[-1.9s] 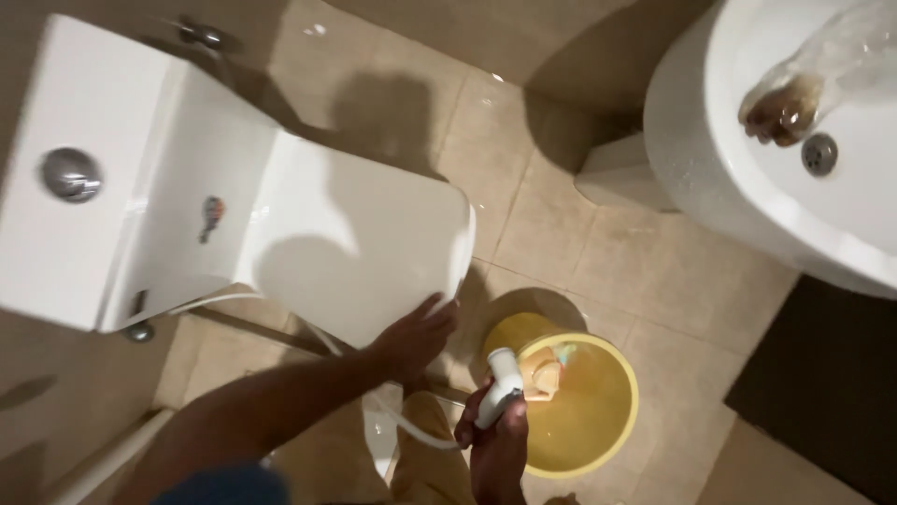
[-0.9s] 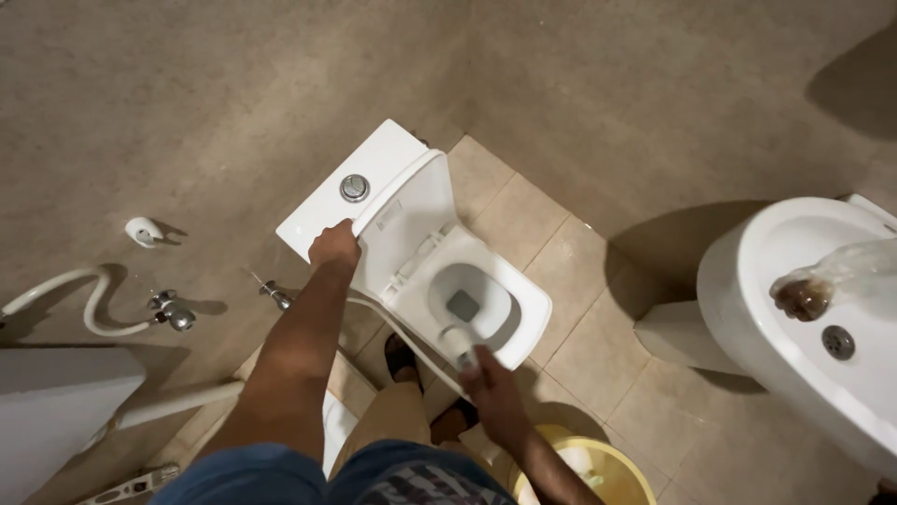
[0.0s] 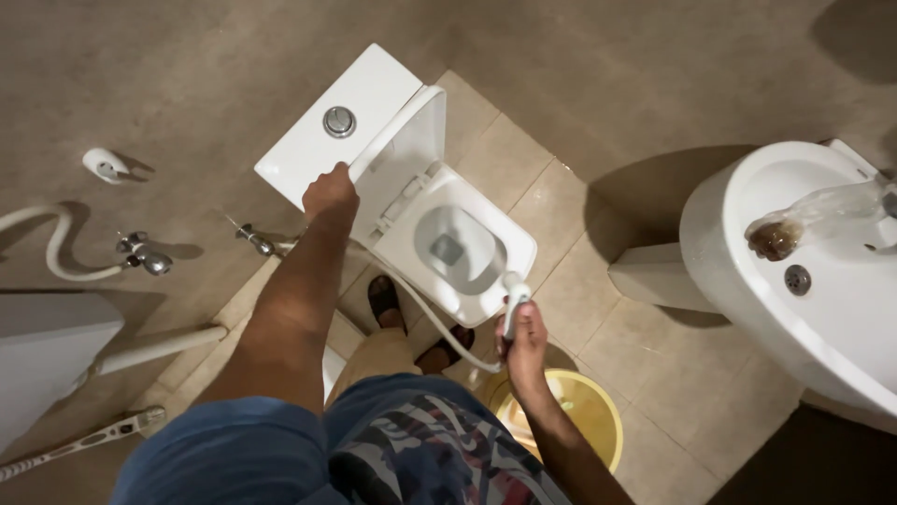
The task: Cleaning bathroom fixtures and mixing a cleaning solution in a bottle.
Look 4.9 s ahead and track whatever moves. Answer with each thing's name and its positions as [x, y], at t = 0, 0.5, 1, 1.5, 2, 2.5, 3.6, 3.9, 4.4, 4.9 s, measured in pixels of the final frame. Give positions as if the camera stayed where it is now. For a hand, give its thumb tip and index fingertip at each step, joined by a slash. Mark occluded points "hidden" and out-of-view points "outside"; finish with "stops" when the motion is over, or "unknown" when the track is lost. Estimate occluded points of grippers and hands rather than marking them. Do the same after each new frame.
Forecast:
white toilet lid: [398, 159] [401, 154] [403, 156] [407, 158] [410, 157] [434, 190] [461, 271] stops
white bidet sprayer with hose: [516, 297] [544, 319] [515, 329] [477, 303] [469, 281] [491, 277] [496, 286] [375, 299] [278, 324] [285, 312]
left hand: [345, 188]/[343, 179] [347, 184]/[346, 177] [350, 184]/[348, 178] [355, 190]/[351, 181] [360, 192]/[354, 178] [395, 232]/[412, 188] [479, 325]/[479, 327] [402, 359]/[416, 356] [366, 398]/[354, 394] [367, 403]/[358, 399]
right hand: [531, 307]/[508, 301] [548, 322]/[533, 320] [528, 327]/[508, 331] [490, 306]/[469, 308] [484, 282]/[463, 287] [504, 290]/[486, 289] [515, 301]/[490, 295] [385, 309]/[379, 304] [272, 346]/[281, 320] [289, 331]/[284, 326]

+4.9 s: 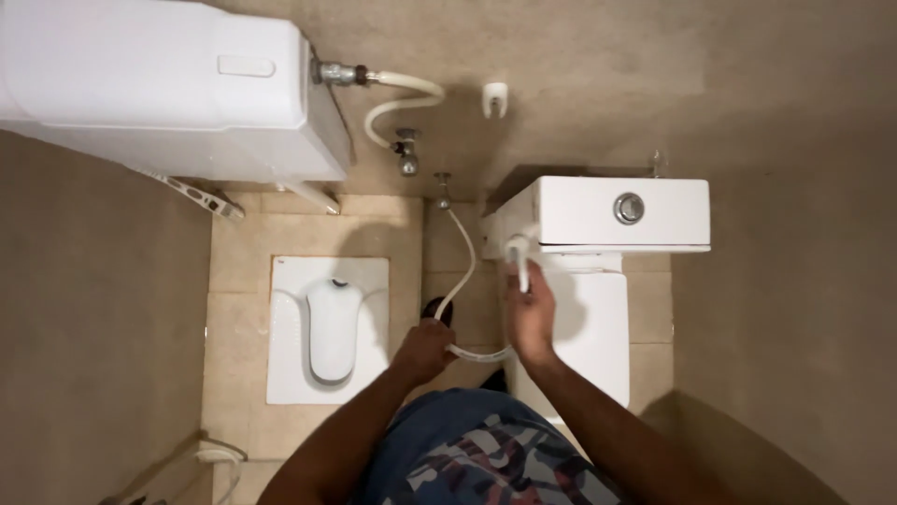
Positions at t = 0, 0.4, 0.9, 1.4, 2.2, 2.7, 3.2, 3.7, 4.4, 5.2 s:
white bidet sprayer with hose: [520, 258] [783, 347] [849, 447] outside [660, 319] [531, 134] [538, 102] [504, 111] [553, 37] [553, 37]
left hand: [451, 358]/[448, 348] [551, 357]/[549, 347] [634, 386]/[630, 377] [646, 376]/[647, 364] [491, 351]/[497, 337] [456, 198]/[455, 194] [481, 159]/[475, 148] [479, 157]/[482, 163] [654, 342]/[653, 336] outside
right hand: [509, 272]/[504, 263] [773, 349]/[739, 326] [836, 437]/[789, 406] [893, 476]/[870, 429] [633, 286]/[610, 277] [486, 164]/[510, 136] [491, 134]/[521, 104] [474, 147]/[505, 124] [643, 475]/[656, 479] outside

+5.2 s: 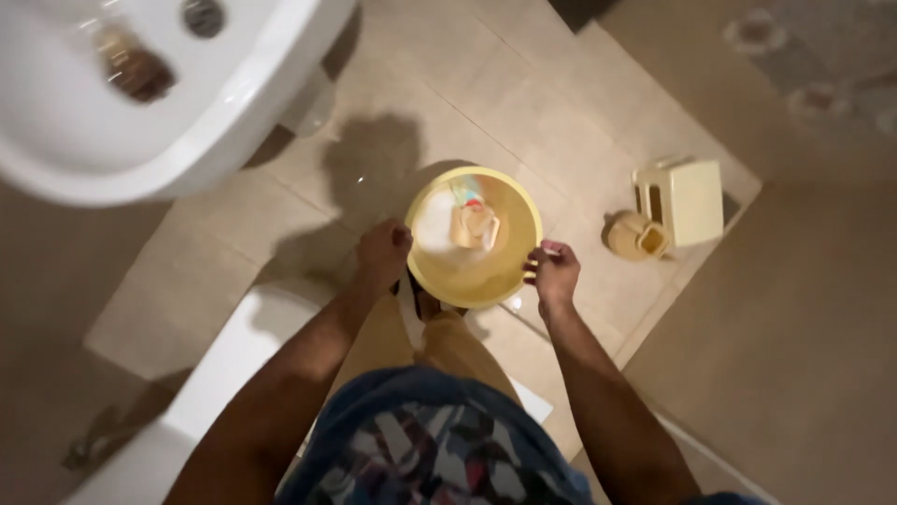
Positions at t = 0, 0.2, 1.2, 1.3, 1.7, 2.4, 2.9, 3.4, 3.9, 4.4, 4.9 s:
white bidet sprayer with hose: outside outside outside outside outside outside outside outside outside outside [167, 467]
yellow plastic bucket: [474, 237] [474, 237] [549, 176] [548, 175] [548, 175] [541, 194] [477, 278] stops
peach plastic mug with spout: [475, 226] [475, 226] [513, 213] [511, 210] [510, 205] [529, 194] [401, 196] [207, 444] outside [206, 418] [301, 278]
left hand: [410, 236]/[406, 235] [444, 216]/[442, 211] [495, 156]/[494, 137] [496, 155]/[494, 135] [495, 156]/[492, 135] [490, 173]/[481, 155] [339, 288]/[338, 283] outside outside outside [293, 345]/[280, 338]
right hand: [539, 248]/[543, 243] [537, 229]/[538, 230] [512, 190]/[520, 205] [515, 188]/[522, 205] [527, 185]/[525, 199] [549, 180]/[541, 189] [404, 225]/[410, 216] [227, 460]/[221, 439] outside [231, 443]/[239, 417] [335, 307]/[330, 309]

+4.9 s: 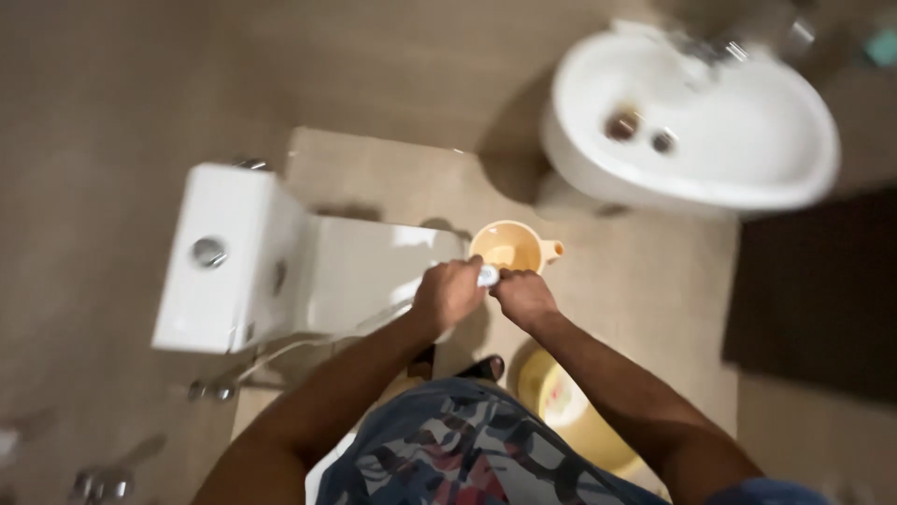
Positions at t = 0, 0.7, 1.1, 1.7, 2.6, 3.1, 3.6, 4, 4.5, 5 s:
white bidet sprayer with hose: [482, 276] [572, 286] [566, 283] [544, 274] [561, 294] [565, 296] [569, 298] [560, 294] [564, 289] [568, 283]
peach plastic mug with spout: [507, 251] [528, 272] [523, 274] [539, 273] [529, 270] [546, 289] [526, 280] [542, 277] [548, 269] [550, 262]
left hand: [478, 288]/[473, 273] [527, 304]/[520, 283] [515, 295]/[515, 276] [503, 290]/[498, 274] [519, 313]/[515, 292] [521, 316]/[517, 296] [522, 321]/[523, 298] [516, 312]/[511, 294] [519, 307]/[510, 295] [519, 300]/[511, 287]
right hand: [506, 295]/[496, 292] [526, 318]/[524, 317] [522, 318]/[517, 312] [532, 312]/[526, 303] [573, 276]/[554, 276] [589, 297]/[568, 288] [531, 292]/[528, 286] [533, 316]/[525, 312] [536, 307]/[532, 305] [538, 300]/[530, 293]

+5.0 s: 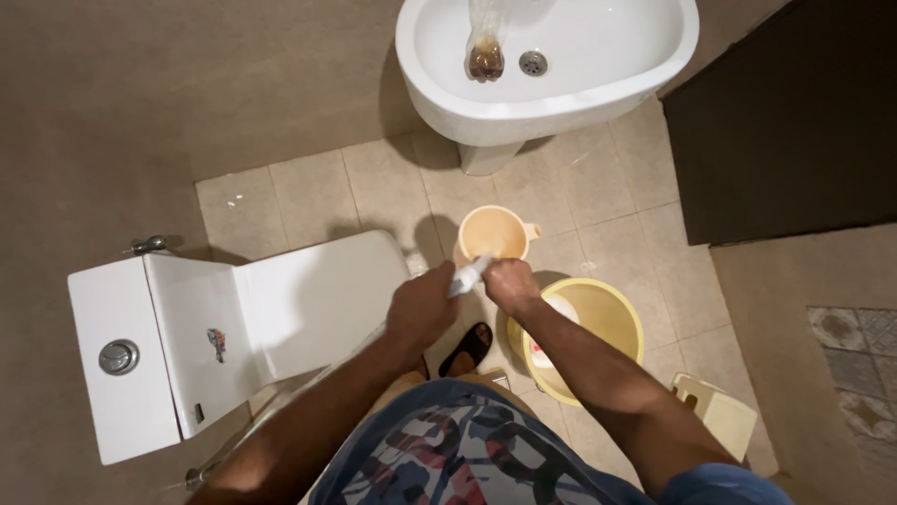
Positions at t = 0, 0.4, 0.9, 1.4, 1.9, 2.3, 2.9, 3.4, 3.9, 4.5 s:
white bidet sprayer with hose: [465, 278] [475, 287] [469, 286] [458, 303] [394, 301] [244, 417] outside outside outside outside
peach plastic mug with spout: [493, 237] [485, 244] [516, 244] [521, 248] [434, 256] [343, 285] [333, 302] [323, 307] [305, 317] [294, 315]
left hand: [461, 292]/[450, 282] [473, 307]/[464, 283] [469, 300]/[456, 285] [457, 321]/[446, 295] [396, 325]/[379, 300] [252, 426]/[232, 419] outside outside outside outside
right hand: [494, 278]/[485, 274] [516, 232]/[512, 234] [535, 248]/[518, 241] [535, 245]/[513, 240] [431, 273]/[434, 263] [365, 306]/[353, 302] [358, 335]/[351, 321] [339, 338]/[341, 327] [321, 350]/[320, 339] [330, 334]/[322, 319]

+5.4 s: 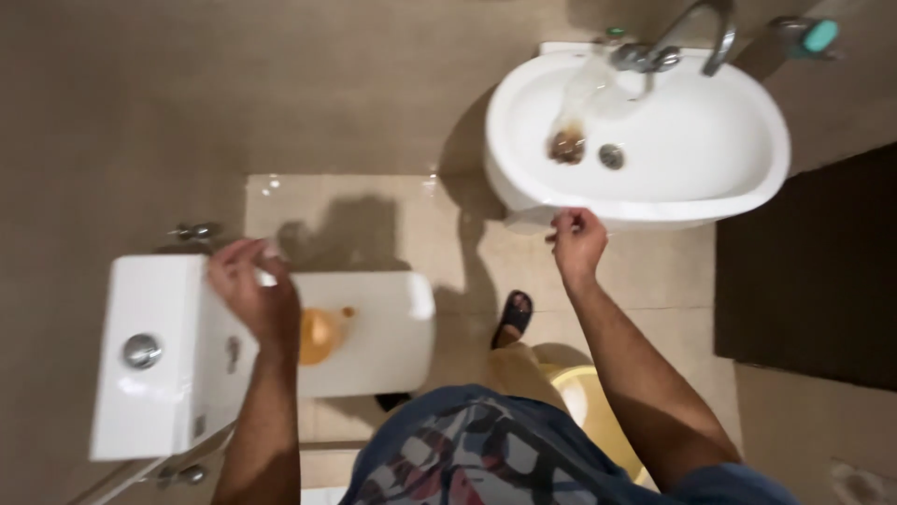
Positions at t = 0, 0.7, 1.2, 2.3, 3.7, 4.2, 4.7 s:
clear plastic bottle with brown liquid: [583, 105] [561, 105] [619, 88] [610, 86] outside outside outside
green bottle cap: [614, 34] [581, 40] hidden [512, 52] outside outside outside
left hand: [266, 259]/[263, 242] [563, 145]/[570, 136] [600, 74]/[592, 67] [490, 43]/[501, 75] [656, 45]/[650, 17] [659, 53]/[655, 25] [656, 64]/[654, 35]
right hand: [558, 209]/[556, 213] [552, 118]/[566, 103] [619, 130]/[613, 87] [619, 121]/[624, 76] [817, 1]/outside outside outside

